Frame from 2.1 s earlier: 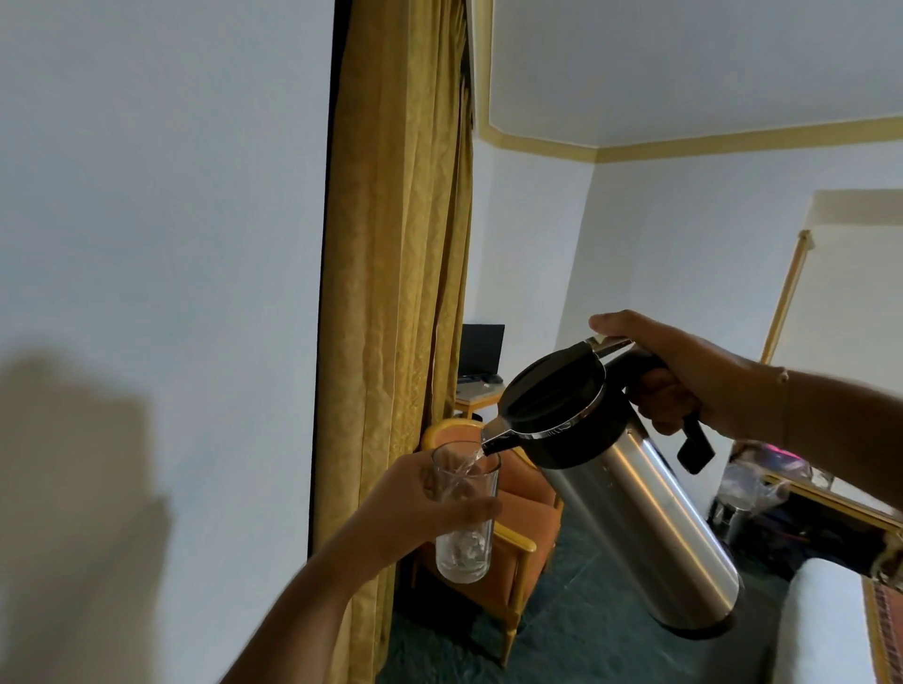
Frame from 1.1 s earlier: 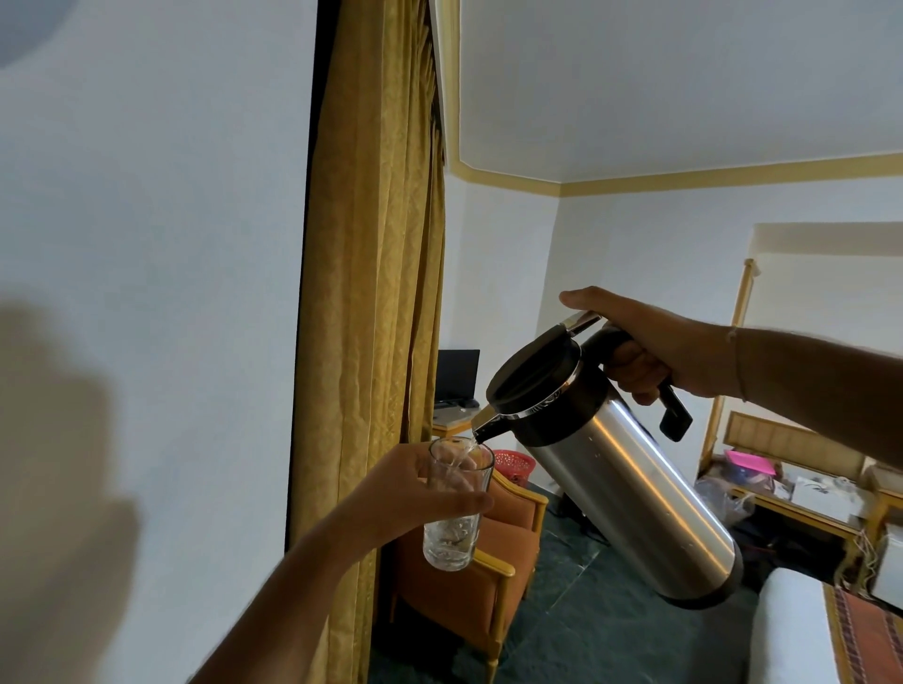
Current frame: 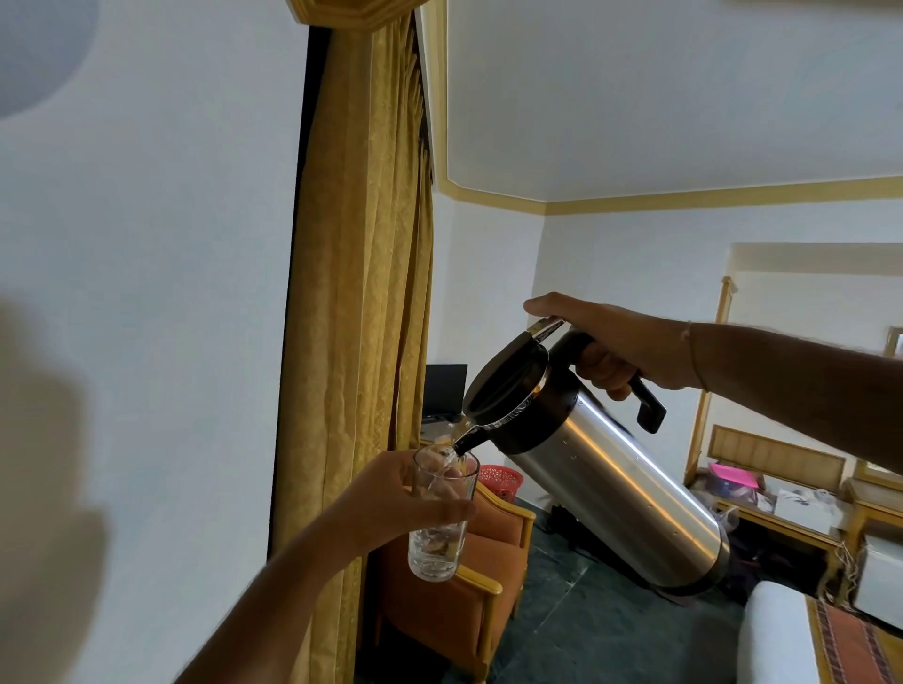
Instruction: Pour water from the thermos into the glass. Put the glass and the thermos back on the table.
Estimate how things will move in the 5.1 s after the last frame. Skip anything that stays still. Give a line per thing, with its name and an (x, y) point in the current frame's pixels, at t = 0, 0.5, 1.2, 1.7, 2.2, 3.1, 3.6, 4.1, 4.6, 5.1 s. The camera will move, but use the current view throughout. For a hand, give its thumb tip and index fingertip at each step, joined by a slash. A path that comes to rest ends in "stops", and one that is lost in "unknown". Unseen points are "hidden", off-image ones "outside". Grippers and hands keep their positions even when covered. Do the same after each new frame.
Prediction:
clear drinking glass: (440, 513) (449, 528) (451, 517) (451, 518) (452, 526) (466, 542) (421, 608) outside outside outside
steel thermos with black lid: (594, 465) (594, 459) (599, 457) (601, 455) (601, 463) (586, 540) (558, 625) outside outside outside
left hand: (469, 500)/(463, 483) (478, 520)/(471, 490) (481, 515)/(481, 482) (484, 512)/(482, 481) (484, 522)/(477, 490) (498, 539)/(488, 510) (452, 626)/(426, 560) outside outside outside
right hand: (528, 313)/(594, 349) (528, 313)/(589, 351) (532, 316)/(590, 360) (534, 328)/(594, 357) (530, 332)/(588, 365) (613, 365)/(660, 436) (659, 537)/(638, 587) outside outside outside

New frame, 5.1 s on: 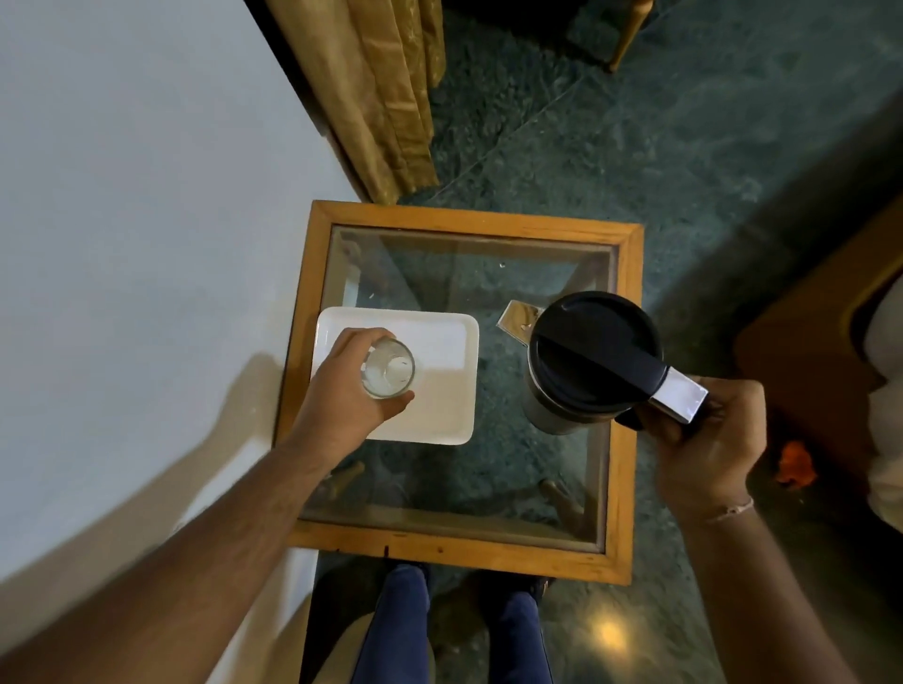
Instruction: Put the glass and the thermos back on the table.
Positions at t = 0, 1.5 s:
steel thermos with black lid: (588, 364) (602, 391)

